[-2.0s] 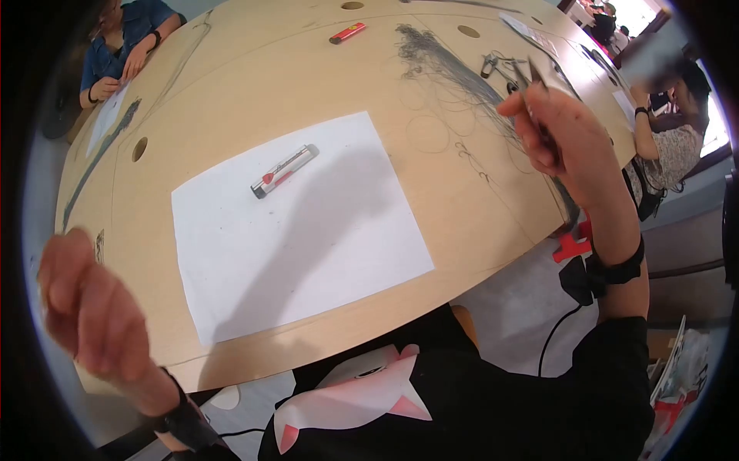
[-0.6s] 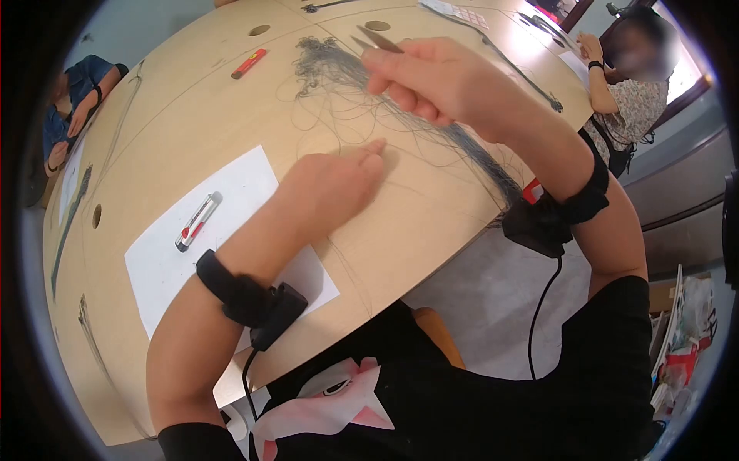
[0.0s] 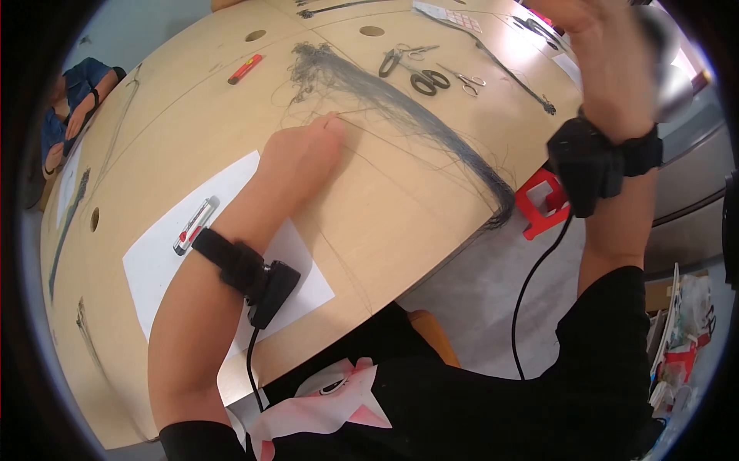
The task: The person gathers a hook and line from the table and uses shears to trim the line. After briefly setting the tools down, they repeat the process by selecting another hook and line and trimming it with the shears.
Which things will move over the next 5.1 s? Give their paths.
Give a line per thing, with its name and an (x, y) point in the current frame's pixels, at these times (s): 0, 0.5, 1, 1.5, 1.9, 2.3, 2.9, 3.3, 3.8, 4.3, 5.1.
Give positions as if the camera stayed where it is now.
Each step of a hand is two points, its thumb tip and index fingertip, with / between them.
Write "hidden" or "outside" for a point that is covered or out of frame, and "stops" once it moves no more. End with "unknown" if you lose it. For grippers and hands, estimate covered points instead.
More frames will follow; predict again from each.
pink-handled thread shears: (376, 101) (373, 124) (333, 76) (300, 41) (138, 233) (128, 243) (105, 214) (98, 247) (118, 220) (123, 221) (111, 232)
fishing hook with dark line: (339, 118) (262, 106) (131, 202) (145, 263) (131, 263) (125, 258) (88, 238) (87, 239) (108, 235) (113, 232) (106, 234)
left hand: (328, 145)/(325, 139) (254, 112)/(259, 109) (132, 209)/(147, 218) (139, 273)/(148, 281) (127, 271)/(138, 274) (127, 271)/(139, 269) (89, 254)/(97, 247) (88, 258)/(92, 245) (110, 254)/(111, 244) (117, 250)/(120, 243) (106, 248)/(109, 241)

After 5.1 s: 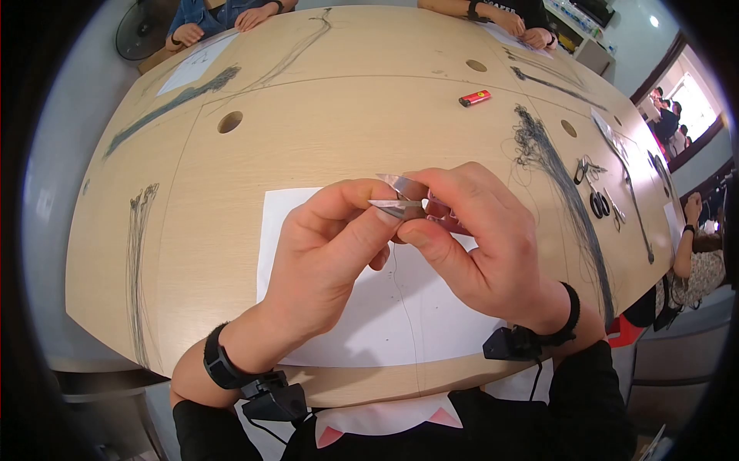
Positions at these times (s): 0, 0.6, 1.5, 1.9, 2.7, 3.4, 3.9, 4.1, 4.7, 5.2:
pink-handled thread shears: (416, 202) (416, 204) (411, 206) (409, 207) (406, 213) (405, 212) (408, 208) (445, 168) (413, 167) (465, 163)
fishing hook with dark line: (396, 194) (391, 194) (385, 209) (383, 209) (377, 213) (376, 213) (382, 208) (381, 202) (411, 215) (411, 214)
left hand: (380, 210)/(394, 205) (386, 208)/(395, 202) (382, 219)/(391, 202) (379, 218)/(390, 203) (372, 215)/(381, 201) (369, 213)/(376, 209) (373, 217)/(380, 212) (384, 217)/(386, 209) (408, 237)/(408, 227) (403, 226)/(414, 227)
right hand: (407, 235)/(420, 188) (404, 240)/(419, 189) (404, 245)/(418, 195) (403, 246)/(417, 196) (401, 251)/(417, 199) (403, 251)/(418, 199) (410, 242)/(426, 199) (432, 219)/(433, 173) (427, 230)/(424, 176) (447, 209)/(432, 161)

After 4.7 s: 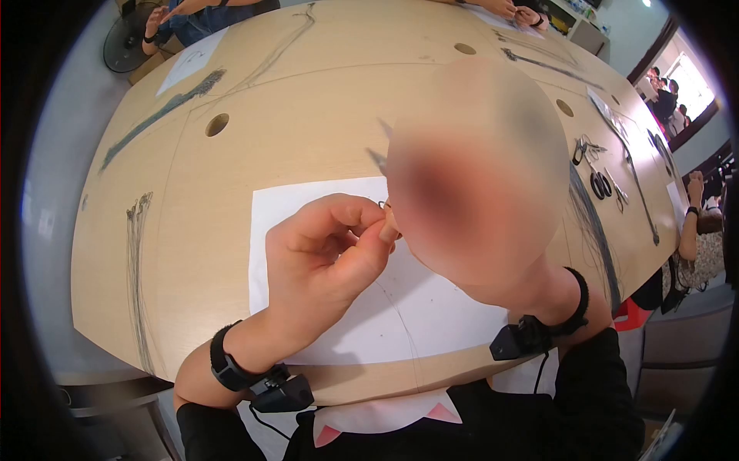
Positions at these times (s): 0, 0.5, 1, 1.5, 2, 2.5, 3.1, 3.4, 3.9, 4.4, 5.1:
pink-handled thread shears: (382, 156) (438, 147) (433, 158) (443, 149) (436, 152) (439, 146) (442, 137) (467, 138) (434, 144) (400, 189) (411, 183)
fishing hook with dark line: (385, 207) (384, 206) (391, 220) (400, 215) (395, 211) (402, 206) (249, 124) hidden (61, 283) (101, 266) (126, 210)
left hand: (385, 231)/(384, 220) (376, 219)/(389, 220) (395, 231)/(406, 233) (397, 238)/(399, 221) (393, 229)/(397, 216) (391, 227)/(396, 211) (234, 162)/(275, 149) unknown
right hand: (402, 222)/(395, 165) (421, 198)/(402, 147) (411, 213)/(396, 162) (413, 202)/(411, 143) (409, 200)/(408, 139) unknown

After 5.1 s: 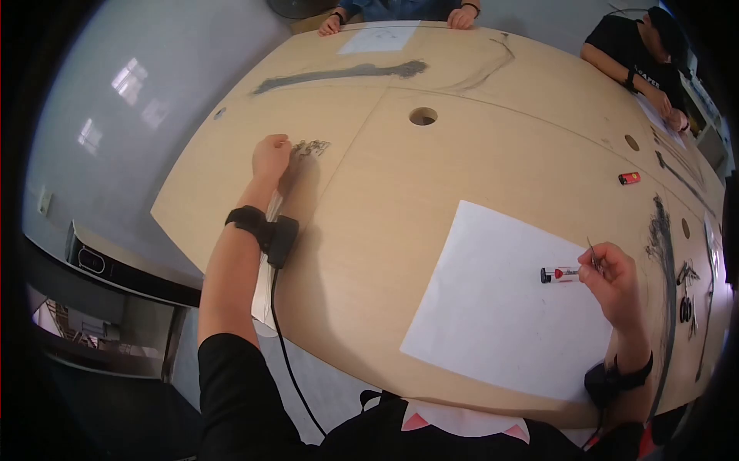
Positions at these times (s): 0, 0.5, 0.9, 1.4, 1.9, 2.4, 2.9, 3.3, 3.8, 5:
pink-handled thread shears: (596, 260) hidden (685, 256) (658, 251) (663, 245) (666, 248) (672, 248) (668, 243) (660, 250) (650, 244)
left hand: (288, 142)/(285, 138) (327, 147)/(325, 119) (586, 273)/(604, 244) (555, 211)/(556, 193) (554, 225)/(557, 211) (547, 228)/(552, 217) (555, 236)/(559, 223) (557, 241)/(560, 230) (556, 248)/(560, 237) (552, 245)/(557, 235)
right hand: (583, 269)/(585, 264) (714, 253)/(711, 245) (680, 260)/(681, 251) (653, 261)/(655, 257) (660, 248)/(660, 246) (659, 254)/(659, 251) (666, 252)/(663, 254) (663, 248)/(661, 255) (653, 258)/(651, 259) (646, 250)/(645, 248)

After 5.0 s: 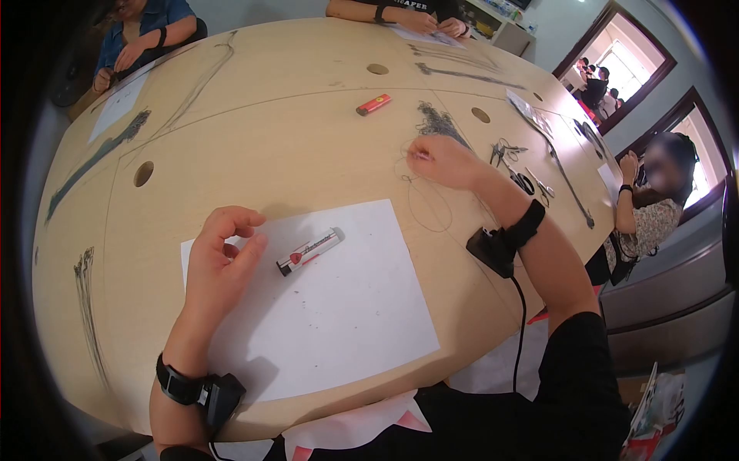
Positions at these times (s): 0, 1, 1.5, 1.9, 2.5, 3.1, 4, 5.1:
pink-handled thread shears: (420, 154) (420, 170) (427, 153) (413, 161) (322, 233) (312, 231) (339, 212) (332, 222)
fishing hook with dark line: (409, 171) (410, 181) (418, 168) (409, 176) (307, 246) (287, 244) (288, 242) (293, 251)
left hand: (259, 240)/(260, 226) (257, 239)/(258, 224) (257, 239)/(258, 224) (257, 239)/(258, 224) (292, 269)/(296, 249) (274, 257)/(282, 240) (284, 252)/(294, 254) (284, 266)/(285, 258)
right hand: (416, 163)/(417, 161) (418, 180)/(422, 175) (419, 156)/(426, 153) (414, 176)/(422, 171) (320, 247)/(322, 234) (299, 249)/(294, 230) (301, 246)/(286, 202) (301, 253)/(294, 235)

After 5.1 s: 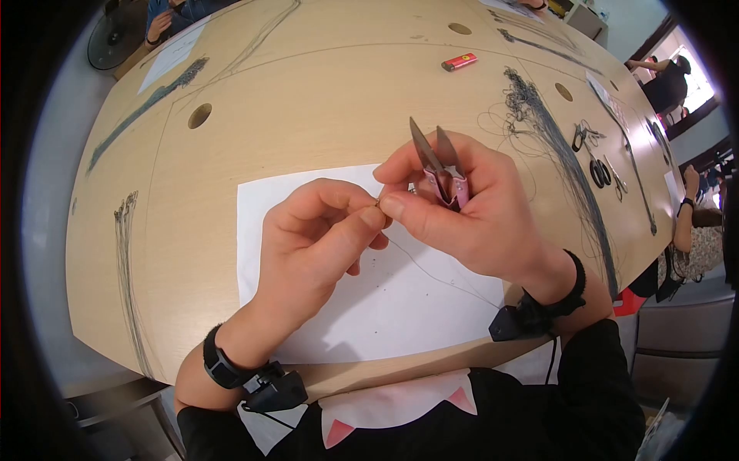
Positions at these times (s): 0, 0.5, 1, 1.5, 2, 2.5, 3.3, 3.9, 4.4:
pink-handled thread shears: (442, 171) (461, 151) (428, 184) (385, 195) (384, 194) stops
fishing hook with dark line: (380, 202) (372, 190) (357, 182) (338, 174) (335, 173) (337, 173) (342, 177) (339, 177) hidden
left hand: (371, 217)/(374, 208) (370, 203)/(371, 203) (352, 198)/(365, 199) (326, 190)/(347, 179) (326, 185)/(343, 182) (332, 190)/(349, 180) (333, 190)/(339, 180) (334, 187)/(350, 181) unknown
right hand: (400, 203)/(390, 181) (409, 181)/(404, 158) (400, 199)/(401, 174) (380, 228)/(386, 191) (379, 231)/(390, 186) (380, 227)/(393, 181) (385, 216)/(394, 184) (385, 215)/(392, 189) (382, 219)/(389, 202)

